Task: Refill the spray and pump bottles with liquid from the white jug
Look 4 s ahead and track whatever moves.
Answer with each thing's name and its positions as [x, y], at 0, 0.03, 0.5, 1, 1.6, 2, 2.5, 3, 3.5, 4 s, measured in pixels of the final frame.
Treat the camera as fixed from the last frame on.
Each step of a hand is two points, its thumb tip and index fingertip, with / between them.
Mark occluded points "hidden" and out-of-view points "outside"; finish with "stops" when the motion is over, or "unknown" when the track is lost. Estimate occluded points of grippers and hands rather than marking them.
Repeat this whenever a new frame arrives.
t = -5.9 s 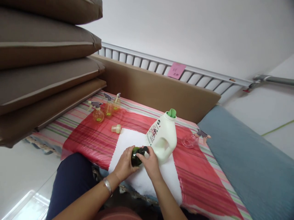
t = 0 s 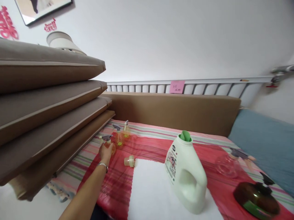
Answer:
round yellow spray bottle: [110, 149] [111, 148] [110, 146] [141, 203] [165, 215] outside outside outside outside outside
grey and yellow spray head: [106, 138] [106, 138] [99, 138] [133, 169] [175, 195] [179, 192] [195, 204] [202, 212] [195, 208] [189, 197]
left hand: [111, 143]/[108, 143] [111, 142]/[108, 142] [108, 139]/[108, 140] [142, 185]/[142, 178] outside/[157, 190] outside/[161, 196] outside/[171, 204] outside/[173, 206] outside/[172, 210] outside/[174, 210]

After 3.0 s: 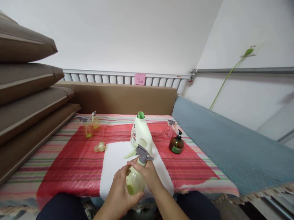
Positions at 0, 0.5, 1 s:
grey and yellow spray head: [142, 155] [139, 154] [137, 150]
right hand: [131, 162]/[130, 163] [136, 161]/[134, 159] [138, 157]/[134, 156]

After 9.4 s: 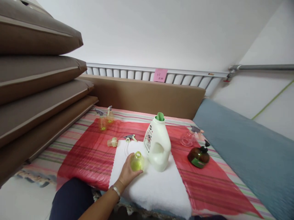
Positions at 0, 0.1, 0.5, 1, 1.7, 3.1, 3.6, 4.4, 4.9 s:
round yellow spray bottle: [137, 162] [137, 162] [136, 161] [132, 152] [133, 151] [134, 153] stops
white jug with green spout: [158, 142] [158, 142] [158, 142] [156, 142] [178, 155] [172, 163] [172, 163] [171, 161] [170, 160]
left hand: [140, 170]/[133, 154] [140, 170]/[133, 154] [140, 169]/[134, 153] [136, 156]/[130, 144] [135, 160]/[131, 144] [135, 164]/[134, 145] stops

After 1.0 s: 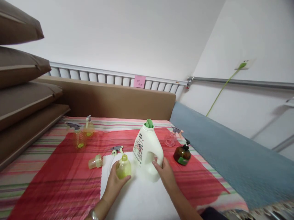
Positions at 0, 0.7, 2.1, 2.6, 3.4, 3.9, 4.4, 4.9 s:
white jug with green spout: [148, 151] [174, 162] [171, 173] [171, 173] [170, 172] stops
left hand: [129, 173]/[120, 160] [128, 177]/[121, 159] [129, 183]/[125, 159] stops
right hand: [157, 160]/[154, 156] [175, 148]/[181, 153] [168, 166]/[169, 160] [167, 164]/[168, 158] [166, 163]/[168, 157] stops

